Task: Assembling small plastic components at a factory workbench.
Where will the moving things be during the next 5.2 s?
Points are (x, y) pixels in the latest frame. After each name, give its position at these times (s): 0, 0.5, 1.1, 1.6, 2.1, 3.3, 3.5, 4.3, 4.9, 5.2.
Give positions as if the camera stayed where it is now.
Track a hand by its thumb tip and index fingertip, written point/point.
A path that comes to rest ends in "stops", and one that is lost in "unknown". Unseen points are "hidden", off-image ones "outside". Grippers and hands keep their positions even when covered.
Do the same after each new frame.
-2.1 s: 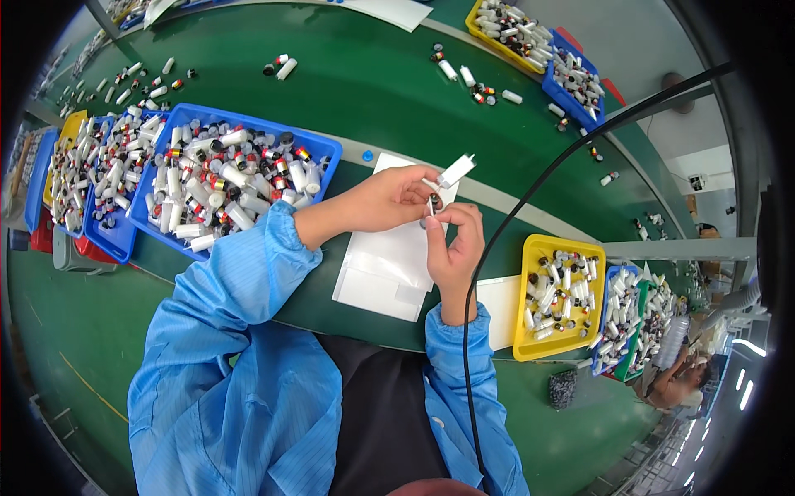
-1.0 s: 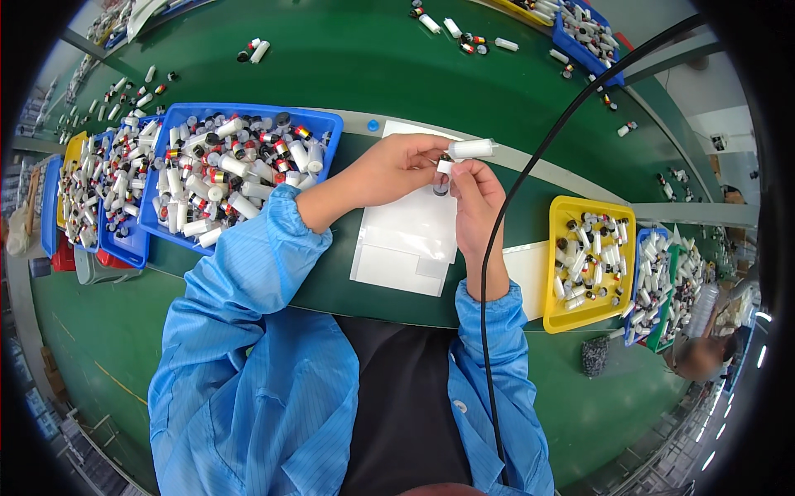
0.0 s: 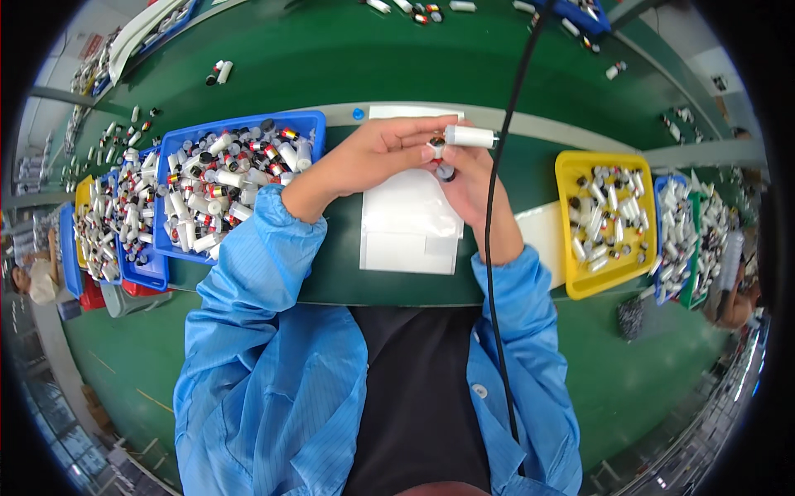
white cylindrical wired component: (468, 136) (357, 29) (311, 54) (276, 79) stops
white cylindrical wired component: (379, 5) (379, 5) outside outside (376, 81) (388, 97) (388, 97) (404, 110) (401, 124) (401, 130)
small white adhesive strip: hidden hidden hidden (443, 223) (435, 119) (445, 136) (445, 132) (432, 135) stops
left hand: (436, 152)/(458, 122) (345, 52)/(347, 34) (353, 12)/outside outside (372, 83)/(405, 103) (425, 129)/(433, 109) (425, 129)/(434, 109) (424, 139)/(442, 123) (428, 143)/(441, 128) (432, 139)/(445, 127)
right hand: (448, 144)/(442, 126) (425, 253)/(423, 233) (425, 253)/(426, 241) (441, 225)/(447, 217) (406, 166)/(436, 127) (429, 152)/(451, 140) (432, 149)/(452, 137) (444, 133)/(442, 131) (444, 131)/(443, 129) (445, 131)/(446, 126)

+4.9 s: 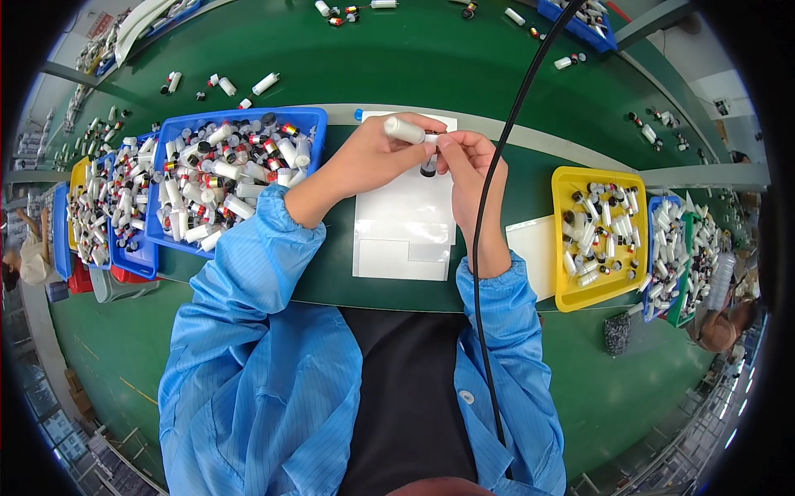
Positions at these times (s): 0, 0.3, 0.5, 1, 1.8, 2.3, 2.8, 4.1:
white cylindrical wired component: (404, 129) (404, 136) (410, 143) (225, 67) stops
white cylindrical wired component: (322, 7) (322, 7) (322, 7) (322, 7) outside (426, 174) (465, 141) (380, 103)
small white adhesive strip: hidden hidden hidden hidden (407, 251) (438, 120) (489, 103) (458, 120)
left hand: (427, 149)/(441, 135) (431, 145)/(445, 134) (436, 152)/(453, 130) (292, 50)/(296, 28) outside/(323, 6) (374, 61)/(390, 107) (435, 136)/(449, 153) (421, 127)/(430, 104)
right hand: (444, 138)/(443, 136) (445, 138)/(446, 133) (452, 143)/(433, 134) (405, 265)/(404, 242) (409, 254)/(417, 241) (399, 167)/(438, 126) (452, 160)/(491, 115) (428, 157)/(460, 127)

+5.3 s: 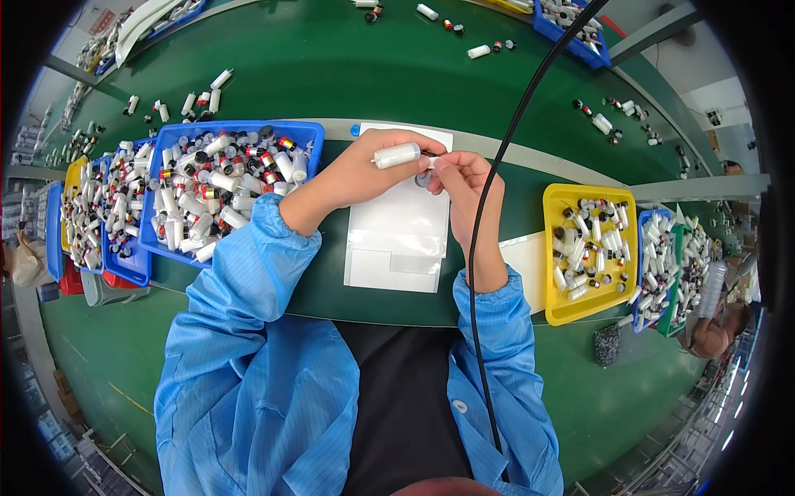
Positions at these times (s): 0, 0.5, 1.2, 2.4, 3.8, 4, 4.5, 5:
white cylindrical wired component: (396, 155) (397, 151) (219, 89) stops
white cylindrical wired component: (479, 51) (479, 51) (479, 51) (382, 125) (393, 121) (402, 133) (406, 134) (405, 139)
small white adhesive strip: (431, 162) (424, 139) hidden hidden hidden hidden hidden hidden
small white adhesive strip: hidden hidden hidden (429, 135) (442, 157) (434, 161) (427, 164) (426, 163)
left hand: (428, 165)/(442, 151) (411, 137)/(425, 110) (435, 57)/(435, 35) (370, 105)/(402, 129) (415, 148)/(428, 134) (418, 163)/(433, 145) stops
right hand: (441, 162)/(439, 159) (432, 176)/(426, 169) (387, 277)/(393, 263) (401, 184)/(434, 147) (448, 166)/(452, 159) (450, 163)/(446, 160) (436, 167)/(436, 165) (435, 164)/(436, 162)

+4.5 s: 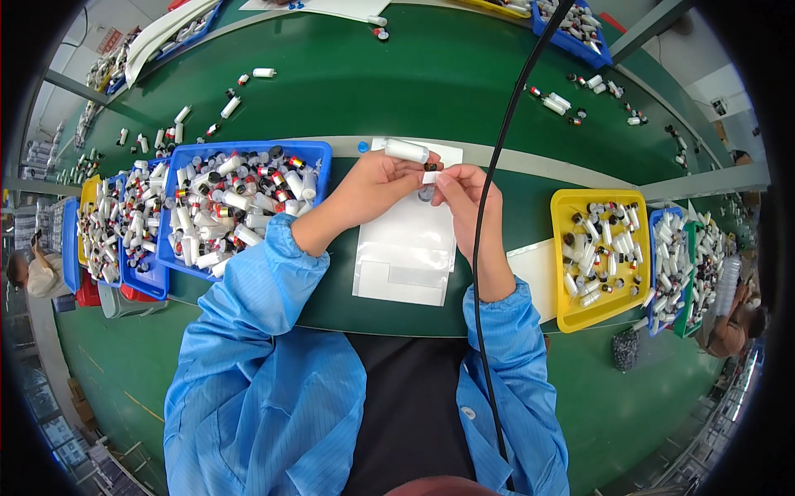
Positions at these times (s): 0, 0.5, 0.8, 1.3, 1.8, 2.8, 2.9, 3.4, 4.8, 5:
white cylindrical wired component: (406, 150) (406, 155) (412, 163) (399, 165) (234, 130) stops
white cylindrical wired component: (554, 107) (554, 107) (554, 107) (554, 107) (554, 107) (555, 108) (556, 108) (501, 57) (385, 121) (395, 131)
small white adhesive strip: (431, 177) (430, 176) (432, 179) (406, 131) hidden hidden hidden hidden hidden hidden
small white adhesive strip: hidden hidden hidden hidden hidden hidden hidden (470, 169) (434, 159) (421, 168)
left hand: (424, 178)/(437, 160) (423, 179)/(439, 161) (429, 184)/(441, 168) (396, 140)/(405, 118) (407, 88)/(411, 62) (476, 92)/(489, 75) (490, 93)/(487, 82) (418, 68)/(425, 81) (412, 156)/(427, 130) (415, 163)/(432, 136)
right hand: (441, 179)/(440, 177) (439, 177)/(440, 175) (436, 179)/(442, 176) (433, 197)/(431, 186) (389, 281)/(386, 268) (445, 190)/(456, 189) (442, 198)/(450, 197) (452, 189)/(475, 178) (440, 170)/(446, 162) (432, 168)/(434, 165)

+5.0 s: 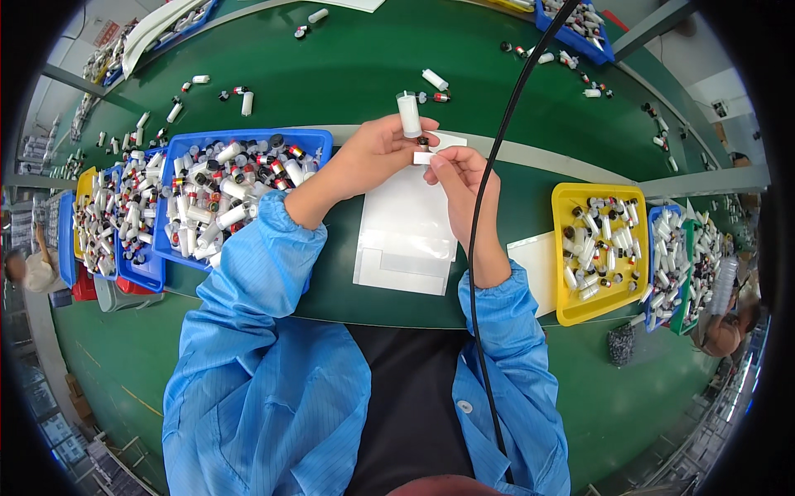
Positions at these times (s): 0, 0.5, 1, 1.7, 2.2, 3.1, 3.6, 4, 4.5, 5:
white cylindrical wired component: (409, 115) (426, 123) (399, 151) (288, 56) stops
white cylindrical wired component: (435, 79) (435, 79) (435, 79) (406, 79) (411, 61) (422, 115) (408, 114) (409, 117) (415, 123) (416, 130)
small white adhesive strip: hidden hidden hidden hidden (378, 242) (456, 144) (469, 135) (448, 157) (437, 157) (440, 158)
left hand: (418, 153)/(435, 126) (425, 160)/(442, 135) (427, 159)/(441, 131) (404, 92)/(389, 71) (415, 68)/(413, 68) (413, 118)/(440, 117) (429, 153)/(436, 124) (425, 153)/(435, 127) (430, 158)/(443, 131) (435, 158)/(446, 137)
right hand: (435, 158)/(437, 155) (437, 155)/(441, 152) (441, 153)/(438, 137) (382, 265)/(384, 254) (383, 255)/(389, 248) (415, 182)/(453, 147) (438, 174)/(473, 146) (450, 167)/(458, 158) (448, 159)/(446, 155) (449, 160)/(451, 158)

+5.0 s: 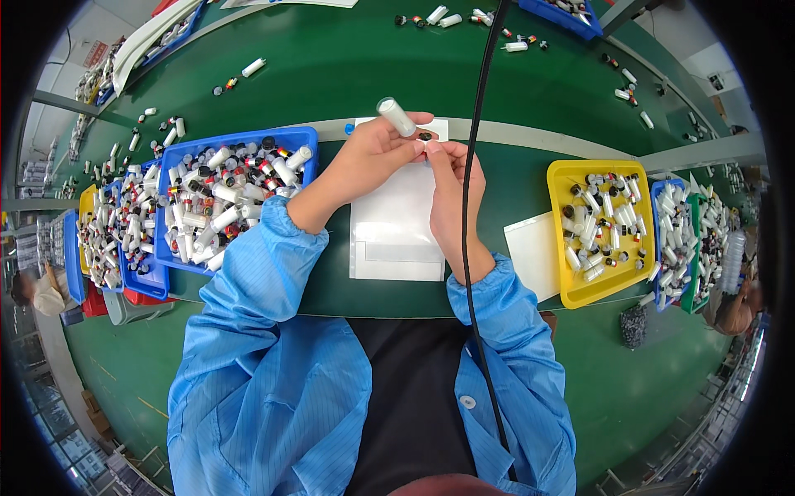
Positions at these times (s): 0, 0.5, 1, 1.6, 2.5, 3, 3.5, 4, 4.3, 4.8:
white cylindrical wired component: (397, 118) (358, 102) (320, 73) (289, 52) stops
white cylindrical wired component: (436, 15) (436, 15) (436, 15) (432, 11) (562, 125) (400, 109) (384, 103) (389, 113) (395, 117) (417, 121)
small white adhesive strip: hidden hidden hidden hidden hidden (451, 122) (443, 130) (462, 135) (444, 150) (430, 155)
left hand: (419, 144)/(429, 122) (400, 111)/(398, 75) (363, 39)/(359, 21) (388, 25)/(373, 26) (377, 105)/(413, 109) (421, 151)/(428, 132) (413, 131)/(422, 112) (421, 139)/(436, 118) (422, 144)/(439, 123) (423, 160)/(444, 136)
right hand: (434, 145)/(436, 143) (441, 146)/(432, 139) (371, 255)/(367, 249) (355, 249)/(357, 241) (409, 184)/(426, 162) (428, 165)/(450, 133) (425, 165)/(448, 138) (464, 153)/(471, 146) (459, 154)/(456, 145) (440, 155)/(443, 149)

